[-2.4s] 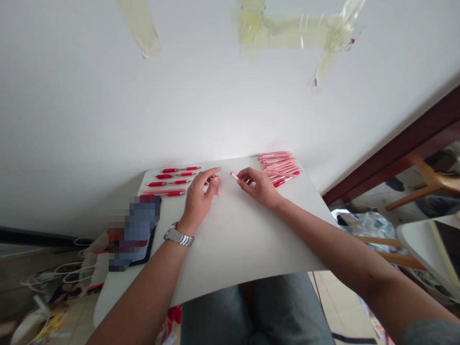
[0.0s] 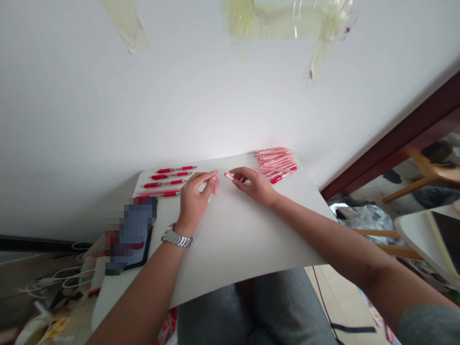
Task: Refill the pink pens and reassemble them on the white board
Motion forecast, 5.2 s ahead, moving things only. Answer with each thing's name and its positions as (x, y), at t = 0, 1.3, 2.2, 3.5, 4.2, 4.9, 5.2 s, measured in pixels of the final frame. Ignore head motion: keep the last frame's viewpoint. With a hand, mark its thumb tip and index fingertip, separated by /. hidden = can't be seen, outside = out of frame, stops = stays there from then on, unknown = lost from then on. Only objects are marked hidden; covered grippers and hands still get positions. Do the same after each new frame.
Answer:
pink pen upper barrel with clip: (231, 176) (238, 172) (239, 169) (239, 170) (243, 169) stops
white pen refill: (211, 196) (209, 190) (209, 183) (204, 183) stops
left hand: (214, 177)/(218, 172) (207, 183)/(209, 179) (209, 184)/(210, 178) (205, 187)/(205, 184) (208, 184)/(206, 181) (205, 180)/(204, 175) (203, 177)/(201, 173)
right hand: (235, 182)/(230, 175) (238, 177)/(240, 175) (238, 176)/(241, 173) (239, 176)/(238, 165) (244, 170)/(247, 164) stops

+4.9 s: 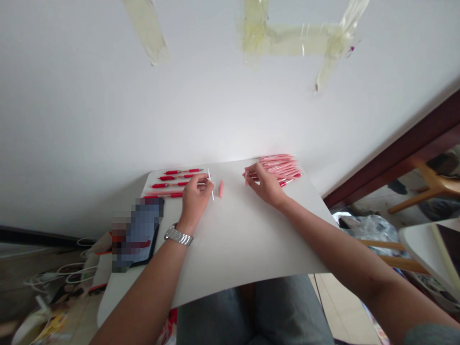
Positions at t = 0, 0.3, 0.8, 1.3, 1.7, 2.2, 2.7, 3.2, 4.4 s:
pink pen upper barrel with clip: (247, 176) (248, 176) (242, 179) (241, 184) (241, 181) (241, 184) (241, 186) (242, 186) (242, 180)
white pen refill: (211, 185) (209, 183) (208, 176) (214, 177) (209, 179) (213, 178) (213, 182) (214, 182) (214, 192)
left hand: (211, 183)/(209, 178) (209, 180)/(207, 176) (208, 175)/(201, 178) (215, 177)/(209, 177) (210, 177)/(209, 173) (213, 183)/(214, 179) (216, 187)/(214, 181) (216, 188)/(215, 181) (225, 188)/(224, 184)
right hand: (246, 177)/(247, 173) (248, 176)/(248, 170) (243, 182)/(241, 179) (241, 187)/(237, 185) (242, 183)/(237, 181) (243, 185)/(238, 184) (243, 186)/(239, 186) (244, 186)/(239, 186) (243, 181)/(241, 180)

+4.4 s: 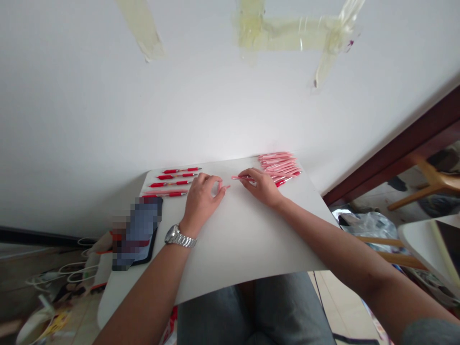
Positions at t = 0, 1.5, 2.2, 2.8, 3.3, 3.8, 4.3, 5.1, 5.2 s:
white pen refill: (213, 191) hidden hidden (215, 186) (211, 186) (211, 186) (209, 180) (207, 173) (210, 174)
left hand: (224, 186)/(223, 183) (225, 185)/(228, 183) (214, 181)/(215, 177) (211, 188)/(212, 186) (209, 189)/(208, 191) (212, 189)/(208, 193) (208, 178)/(207, 180) (208, 172)/(207, 174) (210, 173)/(208, 175)
right hand: (242, 180)/(239, 178) (240, 184)/(235, 182) (242, 177)/(242, 175) (241, 178)/(244, 176) (243, 177)/(244, 169) (244, 176)/(244, 170) (240, 182)/(239, 172) (241, 187)/(234, 180) (241, 187)/(235, 181)

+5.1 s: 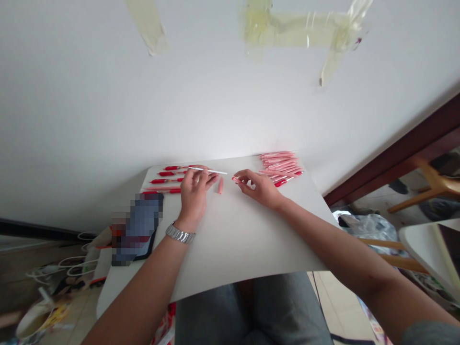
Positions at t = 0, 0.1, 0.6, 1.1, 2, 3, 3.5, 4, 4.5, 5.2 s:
white pen refill: (208, 171) (211, 171) (218, 174) (219, 175) (219, 175) (219, 177) (220, 177) (220, 177) (224, 179) (224, 178)
left hand: (209, 169)/(208, 172) (211, 170)/(209, 172) (222, 177)/(221, 177) (223, 177)/(221, 177) (222, 177)/(221, 177) (223, 178)/(223, 177) (223, 177)/(222, 177) (223, 177)/(223, 177) (230, 180)/(231, 180) (229, 181)/(231, 179)

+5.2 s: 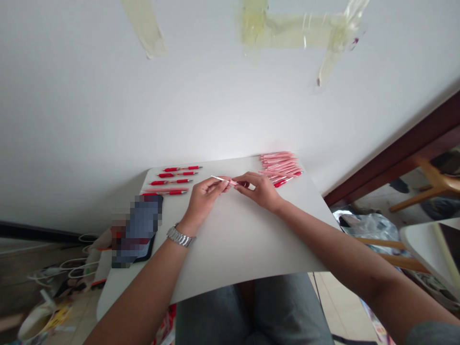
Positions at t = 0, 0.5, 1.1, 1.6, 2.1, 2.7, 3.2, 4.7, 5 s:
white pen refill: (224, 179) (223, 179) (223, 179) (223, 181) (223, 180) (229, 175) (231, 171) (230, 176) (229, 176)
left hand: (229, 182)/(230, 181) (225, 181)/(230, 178) (227, 182)/(228, 181) (228, 183)/(229, 182) (229, 184)/(230, 182) (224, 180)/(225, 177) (214, 186)/(219, 182) (218, 190)/(220, 188) (216, 180)/(212, 179)
right hand: (236, 187)/(232, 183) (237, 184)/(235, 182) (237, 184)/(234, 183) (236, 186)/(234, 184) (236, 186)/(235, 185) (238, 182)/(237, 180) (241, 179)/(239, 178) (239, 182)/(239, 182) (240, 183)/(239, 183)

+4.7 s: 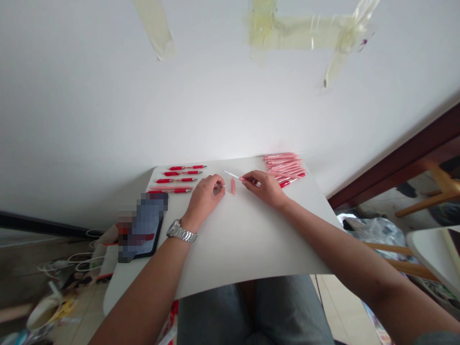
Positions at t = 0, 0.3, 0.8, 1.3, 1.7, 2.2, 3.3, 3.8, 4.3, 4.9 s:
white pen refill: (234, 175) (233, 176) (231, 178) (232, 178) (232, 179) (232, 179) (242, 167) (239, 171) (237, 175) (232, 178)
pink pen lower barrel: (233, 186) (233, 186) (233, 186) (233, 186) (233, 186) (233, 186) (240, 183) (224, 177) (212, 173) (213, 172)
left hand: (222, 189)/(224, 187) (220, 180)/(216, 178) (217, 174)/(214, 174) (220, 175)/(217, 175) (224, 178)/(220, 177) (226, 180)/(222, 176) (238, 191)/(243, 186) (223, 182)/(225, 173) (217, 173)/(213, 172) (215, 173)/(210, 175)
right hand: (243, 182)/(242, 182) (243, 183)/(242, 183) (244, 184)/(242, 183) (244, 184)/(243, 185) (244, 185)/(242, 185) (244, 185)/(241, 186) (247, 174)/(248, 174) (245, 178)/(245, 177) (243, 182)/(243, 180) (242, 184)/(242, 184)

